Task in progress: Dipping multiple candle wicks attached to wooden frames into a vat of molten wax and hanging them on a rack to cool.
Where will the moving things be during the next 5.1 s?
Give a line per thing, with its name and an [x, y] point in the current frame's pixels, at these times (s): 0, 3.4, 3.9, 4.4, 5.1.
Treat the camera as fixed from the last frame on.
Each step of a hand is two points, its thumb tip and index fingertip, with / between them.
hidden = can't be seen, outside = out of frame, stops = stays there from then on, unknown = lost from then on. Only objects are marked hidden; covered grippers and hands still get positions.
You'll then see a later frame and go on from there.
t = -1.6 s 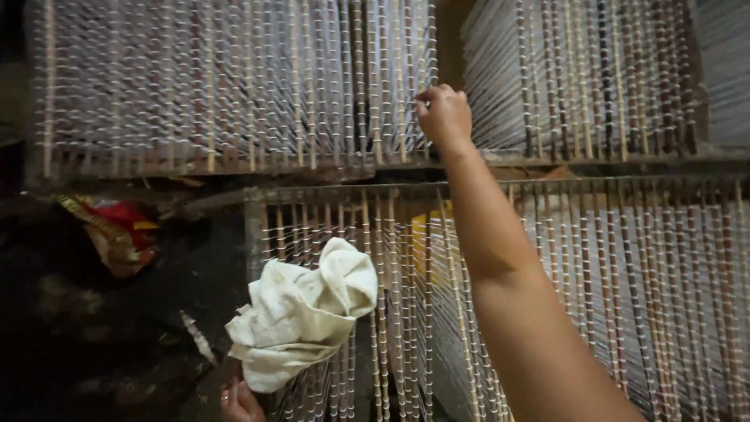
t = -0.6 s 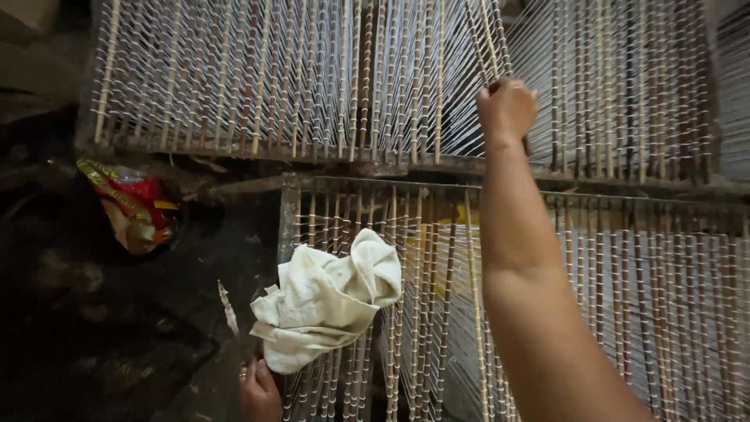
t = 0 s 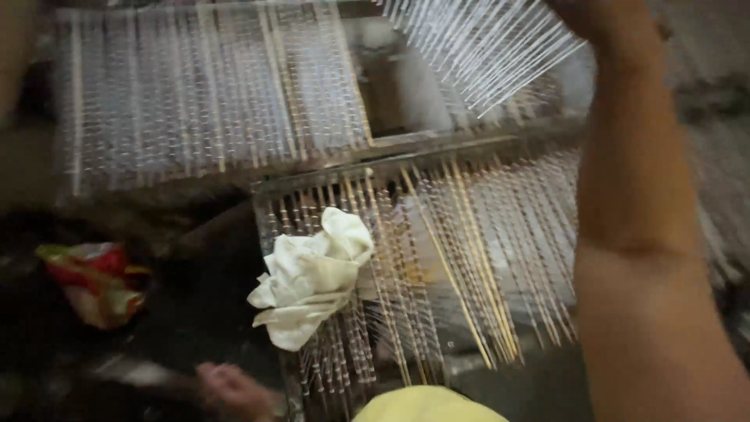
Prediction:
bunch of three wooden rods with white wicks: [492, 35] hidden outside outside outside
wax-coated stick: [138, 373] outside outside outside outside
left hand: [223, 370]/[202, 366] outside outside outside outside

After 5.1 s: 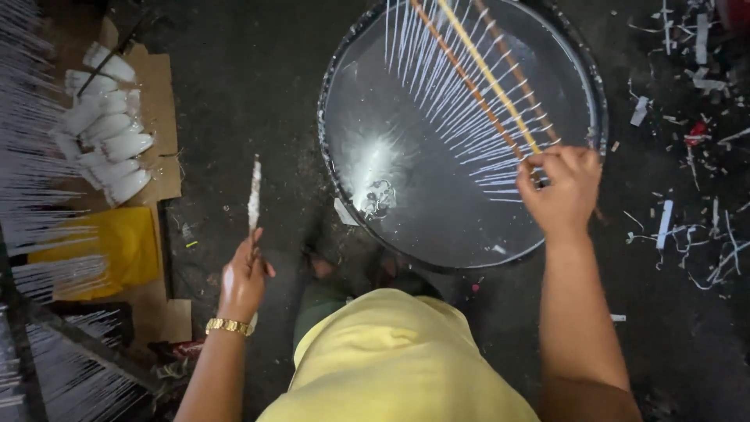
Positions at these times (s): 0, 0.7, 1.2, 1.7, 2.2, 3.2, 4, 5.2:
bunch of three wooden rods with white wicks: [478, 73] [440, 104] [391, 145] [344, 207] [465, 155] [462, 105] [446, 121] [501, 103]
wax-coated stick: [254, 202] [251, 235] [210, 224] [192, 241] [224, 243] [275, 234] [267, 232] [412, 180]
left hand: [257, 257]/[261, 228] [253, 281]/[256, 253] [208, 271]/[218, 254] [181, 291]/[188, 282] [215, 294]/[223, 279] [273, 283]/[282, 266] [276, 274]/[286, 253] [365, 228]/[371, 210]
right hand: [522, 166]/[529, 164] [477, 181]/[480, 180] [466, 247]/[466, 252] [420, 324]/[422, 329] [549, 285]/[553, 296] [524, 195]/[530, 193] [486, 192]/[493, 191] [594, 188]/[598, 189]

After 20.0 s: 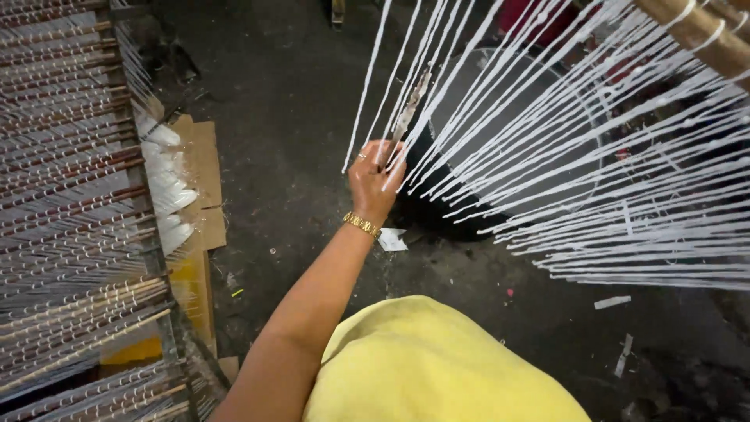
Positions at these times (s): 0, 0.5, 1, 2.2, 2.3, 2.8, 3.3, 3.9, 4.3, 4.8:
bunch of three pale wooden rods with white wicks: hidden hidden [551, 164] [608, 89] [620, 71] [596, 59] [557, 73] [511, 109] [522, 106] [604, 64]
wax-coated stick: [409, 108] [342, 226] [278, 103] [634, 13] [678, 22] [442, 112] [396, 187] [414, 187] [422, 158] [532, 138]
left hand: [407, 152]/[403, 147] [354, 239]/[361, 233] [351, 159]/[369, 131] [537, 66]/[580, 30] [571, 69]/[617, 29] [443, 146]/[444, 133] [401, 222]/[401, 206] [418, 215]/[424, 199] [427, 188]/[424, 186] [500, 169]/[501, 169]

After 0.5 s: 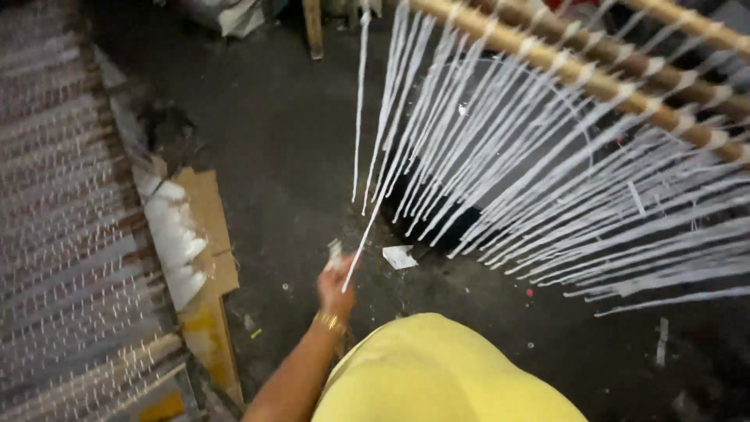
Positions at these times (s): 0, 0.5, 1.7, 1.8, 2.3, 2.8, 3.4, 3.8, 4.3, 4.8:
bunch of three pale wooden rods with white wicks: hidden [522, 166] [564, 86] [573, 67] [557, 57] [525, 74] [489, 114] [499, 110] [565, 59] [608, 40]
wax-coated stick: [335, 256] [243, 158] [565, 17] [610, 17] [416, 131] [386, 208] [403, 205] [405, 178] [510, 140] [599, 102]
left hand: [349, 266]/[355, 260] [322, 196]/[333, 168] [485, 80]/[516, 42] [520, 77]/[554, 34] [421, 164]/[421, 150] [396, 242]/[394, 225] [411, 233]/[414, 215] [413, 206]/[412, 204] [483, 176]/[485, 175] [552, 143]/[552, 129]

